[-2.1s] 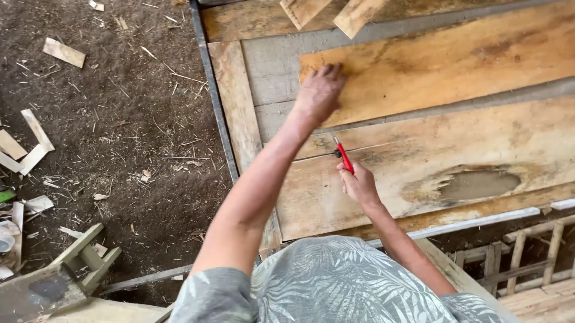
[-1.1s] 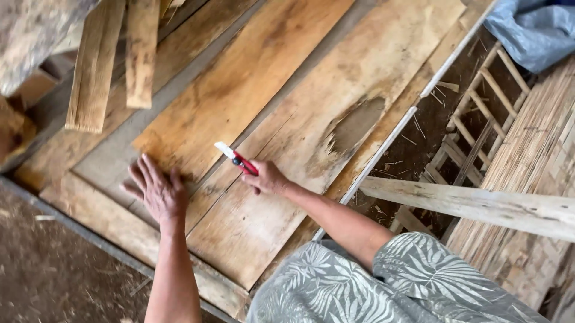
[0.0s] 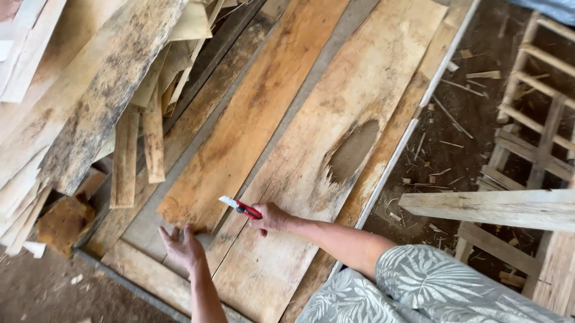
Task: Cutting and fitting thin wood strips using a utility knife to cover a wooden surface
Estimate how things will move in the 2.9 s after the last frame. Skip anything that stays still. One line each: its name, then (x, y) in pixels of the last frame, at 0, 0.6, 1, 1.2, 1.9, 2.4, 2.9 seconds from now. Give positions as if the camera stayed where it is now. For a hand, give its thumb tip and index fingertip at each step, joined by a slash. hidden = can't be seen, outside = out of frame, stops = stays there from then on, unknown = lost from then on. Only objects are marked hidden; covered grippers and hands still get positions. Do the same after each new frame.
red utility knife: (243, 208) (249, 212) (249, 214) (249, 212) (248, 211) (284, 175) (288, 142)
long orange veneer strip: (261, 94) (259, 112) (250, 117) (249, 116) (253, 110) (264, 91) (259, 99)
left hand: (190, 223)/(159, 228) (170, 240)/(159, 245) (157, 253)/(150, 255) (157, 255)/(145, 254) (157, 251)/(150, 251) (161, 255)/(163, 256) (164, 264)/(168, 262)
right hand: (247, 225)/(250, 221) (258, 226)/(257, 223) (254, 228)/(259, 225) (253, 228)/(256, 224) (253, 226)/(255, 224) (271, 179)/(275, 175) (274, 146)/(281, 143)

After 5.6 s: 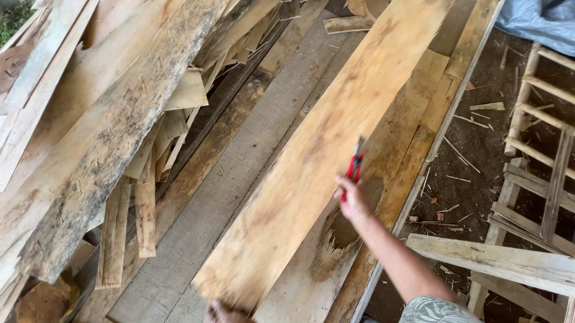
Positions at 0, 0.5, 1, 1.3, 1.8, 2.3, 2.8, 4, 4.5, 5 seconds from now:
red utility knife: (355, 167) (440, 107) (400, 184) (400, 189) (421, 155) (427, 75) outside outside hidden hidden
long orange veneer strip: (332, 139) (426, 50) (423, 41) stops
shorter tan veneer strip with a jagged end: hidden hidden hidden hidden outside outside outside outside outside (358, 23)
left hand: (215, 303)/(218, 297) (331, 215)/(323, 199) (299, 272)/(276, 258) (299, 271)/(272, 257) (299, 262)/(270, 254) unknown
right hand: (337, 177)/(341, 174) (422, 127)/(422, 116) (385, 195)/(385, 190) (388, 204)/(388, 201) (416, 175)/(415, 173) (421, 89)/(420, 86) outside outside outside unknown

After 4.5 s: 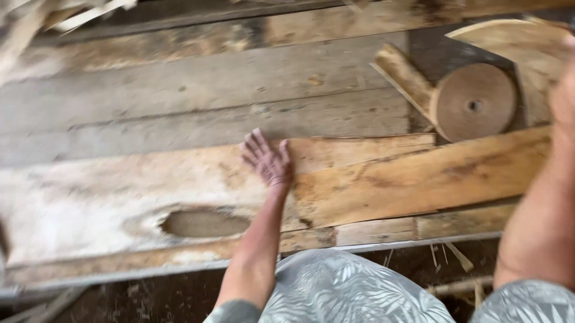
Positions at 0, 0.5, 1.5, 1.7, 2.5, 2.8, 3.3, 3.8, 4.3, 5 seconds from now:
red utility knife: hidden hidden (300, 174) (267, 181) (183, 170) (207, 156) (175, 177) (118, 175) (119, 172) (170, 105)
shorter tan veneer strip with a jagged end: (526, 45) (406, 92) (181, 181) (155, 189) (73, 190) (101, 174) (82, 177) (67, 157) (2, 205) (80, 108)
left hand: (286, 142)/(256, 130) (211, 164)/(249, 157) (95, 200)/(99, 200) (44, 211)/(43, 208) outside/(3, 215) (5, 206)/(20, 209) (5, 213)/(10, 211) outside outside outside

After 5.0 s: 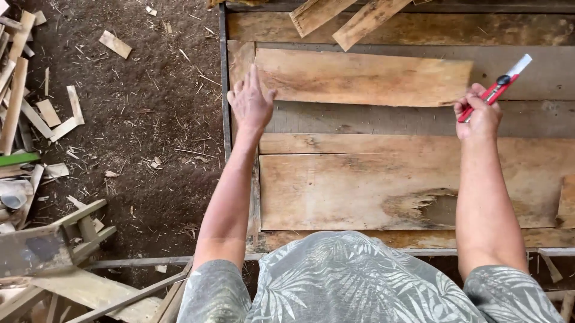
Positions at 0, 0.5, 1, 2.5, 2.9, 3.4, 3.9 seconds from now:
red utility knife: (499, 87) (482, 82) (478, 75) (438, 57) (422, 45) stops
shorter tan veneer strip with a jagged end: (361, 78) (362, 78) (360, 74) (363, 67) stops
left hand: (277, 90)/(252, 63) (286, 102)/(266, 78) (298, 103)/(273, 72) (304, 72)/(281, 44) (304, 70)/(281, 43) (296, 70)/(288, 51) (311, 72)/(300, 44)
right hand: (467, 97)/(474, 87) (454, 96)/(465, 84) (447, 90)/(461, 79) (443, 71)/(449, 55) (423, 62)/(431, 46) stops

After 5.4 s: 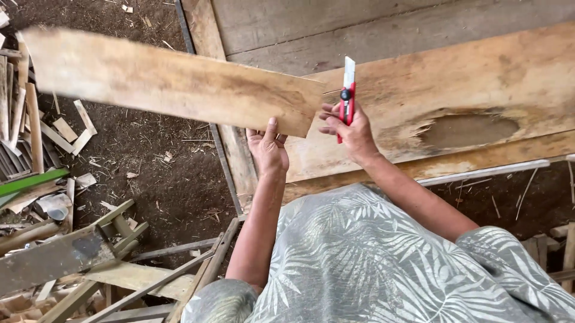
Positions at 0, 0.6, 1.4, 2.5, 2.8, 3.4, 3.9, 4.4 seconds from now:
red utility knife: (347, 97) (354, 43) (325, 25) (305, 22) stops
shorter tan veneer strip with a jagged end: (180, 85) (249, 105) (228, 108) (224, 115) stops
left hand: (274, 118)/(261, 115) (312, 102)/(313, 105) (297, 35)/(276, 23) stops
right hand: (327, 117)/(334, 109) (335, 72)/(344, 63) (333, 35)/(324, 13) (317, 32)/(302, 10) (319, 34)/(303, 13) (318, 33)/(305, 10) (315, 33)/(302, 10) (321, 37)/(306, 14)

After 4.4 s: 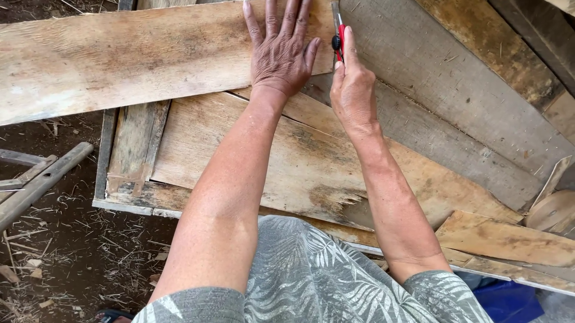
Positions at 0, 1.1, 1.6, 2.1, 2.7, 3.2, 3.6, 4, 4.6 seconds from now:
red utility knife: (340, 40) (339, 85) (344, 102) (347, 30) (344, 31) (341, 34) (338, 54) (337, 74) (340, 104)
left hand: (321, 40)/outside (322, 38)/(307, 10) (324, 39)/outside (322, 41)/outside (322, 42)/outside (322, 41)/outside (320, 40)/outside (319, 41)/(305, 7) (321, 40)/(305, 7)
right hand: (343, 66)/(351, 30) (339, 109)/(350, 79) (346, 123)/(356, 96) (349, 55)/(358, 20) (347, 56)/(354, 19) (344, 60)/(354, 25) (342, 80)/(349, 44) (339, 98)/(347, 64) (344, 125)/(351, 95)

